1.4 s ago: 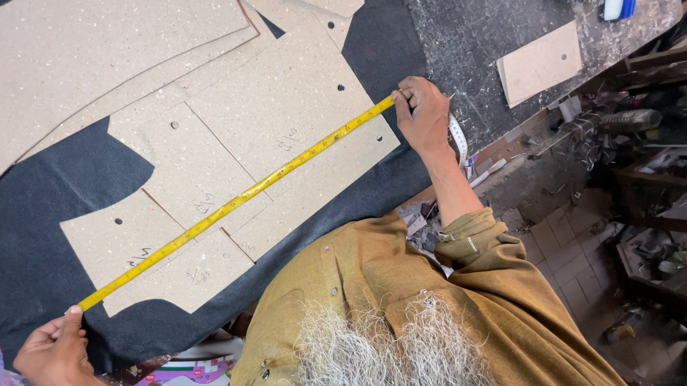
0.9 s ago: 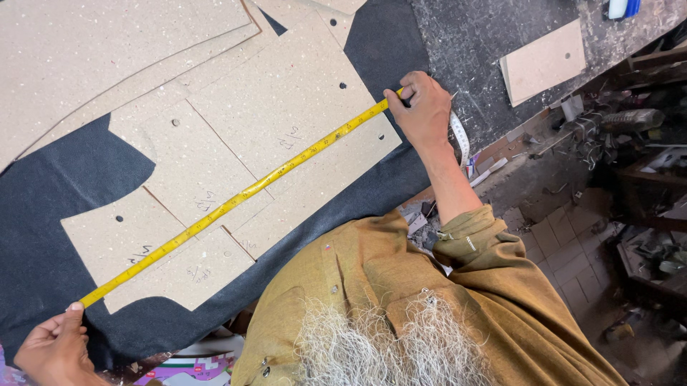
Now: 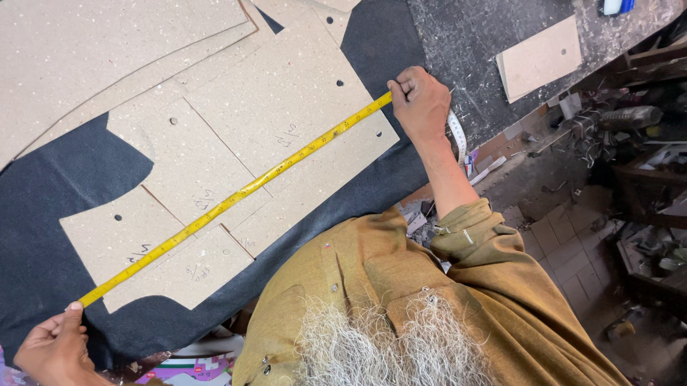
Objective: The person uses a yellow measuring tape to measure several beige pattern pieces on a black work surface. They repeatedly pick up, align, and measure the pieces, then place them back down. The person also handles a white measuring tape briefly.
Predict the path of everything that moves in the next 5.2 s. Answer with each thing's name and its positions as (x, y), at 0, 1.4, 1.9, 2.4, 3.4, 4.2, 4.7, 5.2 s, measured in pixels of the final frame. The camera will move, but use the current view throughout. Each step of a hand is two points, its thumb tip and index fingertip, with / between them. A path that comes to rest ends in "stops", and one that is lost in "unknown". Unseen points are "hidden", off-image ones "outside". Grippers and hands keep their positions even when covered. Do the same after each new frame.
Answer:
yellow and white measuring tape: (247, 190) hidden hidden (283, 256) (321, 228) (283, 197) (260, 189) (248, 194)
small narrow cardboard strip: hidden outside outside outside (394, 87) (380, 92) stops
right hand: (391, 81)/(403, 85) (460, 17)/(463, 8) outside unknown

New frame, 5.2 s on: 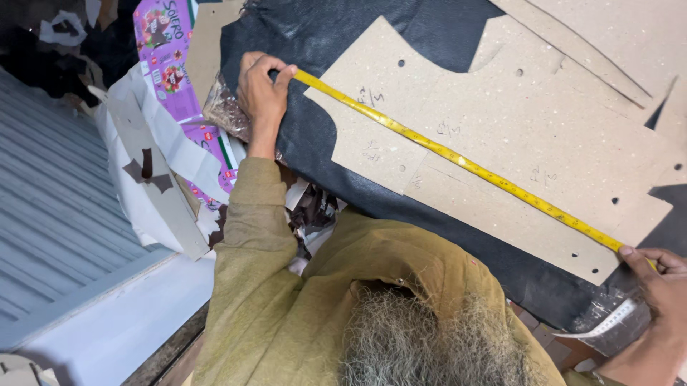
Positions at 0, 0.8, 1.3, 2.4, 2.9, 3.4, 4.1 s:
yellow and white measuring tape: (462, 162) (457, 159) (454, 159) (477, 170) stops

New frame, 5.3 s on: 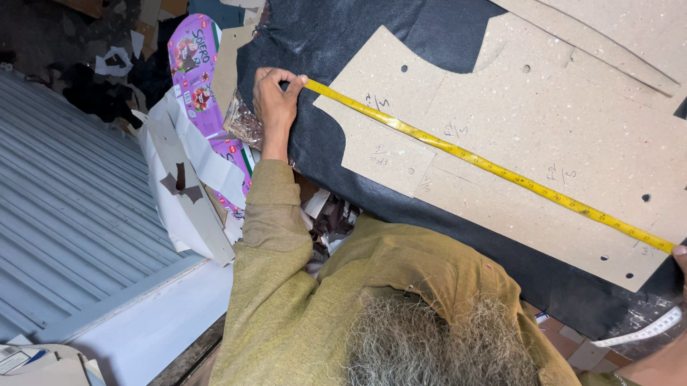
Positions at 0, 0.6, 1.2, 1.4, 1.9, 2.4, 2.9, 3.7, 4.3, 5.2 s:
yellow and white measuring tape: (489, 166) (489, 166) (487, 167) (487, 166) (471, 159) (468, 157) (480, 161) (538, 188) (558, 201) (532, 183)
left hand: (307, 76)/(296, 80) (308, 75)/(297, 80) (306, 77)/(295, 80) (307, 77)/(295, 81) (303, 77)/(292, 73) (298, 82)/(293, 74) (328, 65)/(322, 51) (629, 221)/(631, 219) (638, 219)/(633, 217) (638, 223)/(622, 218)
right hand: (655, 237)/(644, 243) (660, 237)/(648, 243) (674, 235)/(662, 242) (676, 236)/(674, 239) (672, 241)/(684, 249) (669, 240)/(682, 250) (663, 243)/(682, 246) (659, 238)/(678, 239) (660, 237)/(675, 239) (660, 241)/(680, 247)

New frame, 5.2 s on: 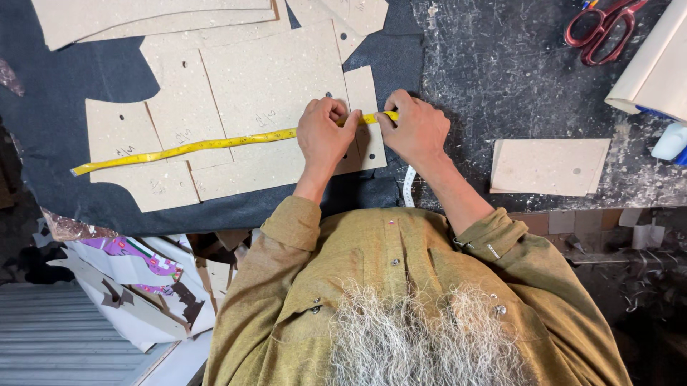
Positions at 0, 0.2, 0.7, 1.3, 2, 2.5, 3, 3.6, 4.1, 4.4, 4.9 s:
yellow and white measuring tape: (242, 140) (243, 141) (242, 140) (254, 161) (262, 183) (258, 184) (422, 128) (557, 88) (543, 62) stops
left hand: (357, 114)/(342, 118) (358, 113)/(343, 119) (359, 110)/(346, 118) (348, 157)/(355, 140) (371, 203)/(358, 192) (359, 198)/(345, 199) (369, 210)/(350, 210) (391, 182)/(383, 180) (360, 150)/(361, 133) (362, 149)/(363, 129) (364, 147)/(362, 127)
right hand: (378, 116)/(392, 111) (378, 117)/(393, 112) (378, 117)/(393, 112) (380, 141)/(381, 144) (386, 185)/(389, 172) (378, 199)/(381, 185) (447, 185)/(481, 149) (390, 196)/(392, 169) (396, 117)/(404, 116) stops

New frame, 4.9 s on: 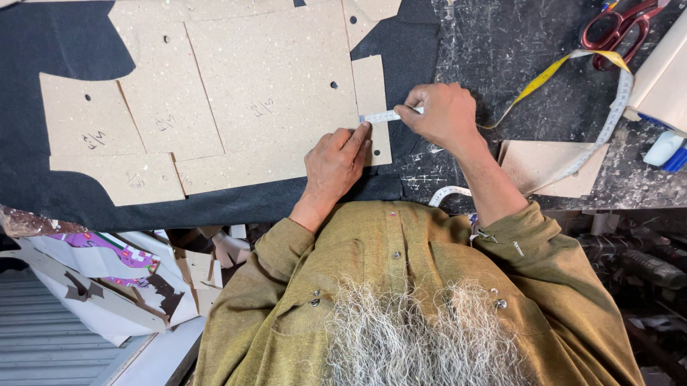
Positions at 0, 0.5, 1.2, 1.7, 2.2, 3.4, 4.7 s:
yellow and white measuring tape: (558, 64) (567, 90) (600, 87) (519, 112) (499, 134) (378, 154) (384, 137)
small narrow cardboard strip: (371, 107) (371, 103) (527, 36) (554, 29) stops
cardboard shoulder pattern marked F2/S: (90, 118) (90, 118) (90, 118) (90, 118) (90, 118) (90, 118) (123, 128)
small cardboard pattern with curved neckline: (136, 178) (136, 178) (136, 178) (136, 178) (136, 178) (150, 178) (83, 137)
long cardboard placket strip: (268, 166) (268, 166) (268, 166) (268, 166) (268, 166) (268, 167) (235, 172)
left hand: (368, 143)/(368, 121) (358, 157)/(355, 128) (364, 164)/(357, 129) (367, 170)/(356, 134) (220, 192)/(201, 177) (162, 198)/(138, 156) (110, 142)/(84, 133)
right hand: (398, 111)/(409, 109) (376, 145)/(400, 107) (529, 58)/(521, 62) (417, 155)/(418, 147) (384, 159)/(382, 152) (360, 163)/(383, 148) (343, 158)/(388, 146)

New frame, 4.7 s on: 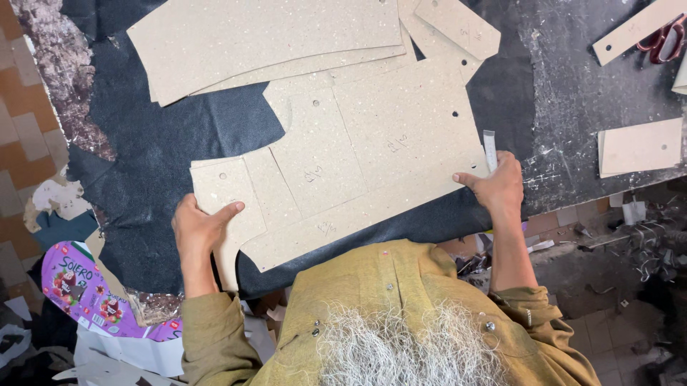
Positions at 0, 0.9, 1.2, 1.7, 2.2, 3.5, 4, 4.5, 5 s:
yellow and white measuring tape: (491, 152) (493, 152) (501, 149) (507, 156) (425, 164) (471, 144) (470, 164) (463, 153) (479, 144)
cardboard shoulder pattern marked F2/S: (249, 193) (326, 150) (327, 148) (331, 149) (298, 145) (334, 154) (367, 161) (367, 155) (381, 157)
cardboard middle pattern marked F3/S: (313, 150) (313, 150) (313, 150) (313, 150) hidden (356, 97) (319, 153) (394, 103) (410, 96)
large rectangular cardboard pattern: (403, 123) (403, 123) (403, 123) (403, 123) (403, 123) (414, 123) (407, 129) (413, 134) (424, 121)
small cardboard pattern with curved neckline: (228, 204) (290, 167) (282, 166) (289, 156) (344, 163) (615, 73) stops
long cardboard placket strip: (360, 212) (389, 203) (384, 204) (376, 205) (378, 207) (354, 225) (339, 238) (343, 231) (350, 233)
left hand: (242, 208)/(212, 205) (289, 170)/(256, 158) (283, 169)/(256, 161) (323, 175)/(273, 135) (354, 199)/(365, 171) (326, 183)/(281, 152) (324, 167)/(297, 152) (305, 152)/(280, 146) (340, 151)/(322, 127)
right hand: (454, 179)/(493, 160) (463, 175)/(481, 167) (464, 173)/(490, 155) (471, 169)/(485, 160) (395, 189)/(391, 166) (437, 172)/(480, 152) (432, 180)/(439, 163) (427, 162)/(432, 150) (451, 150)/(445, 137)

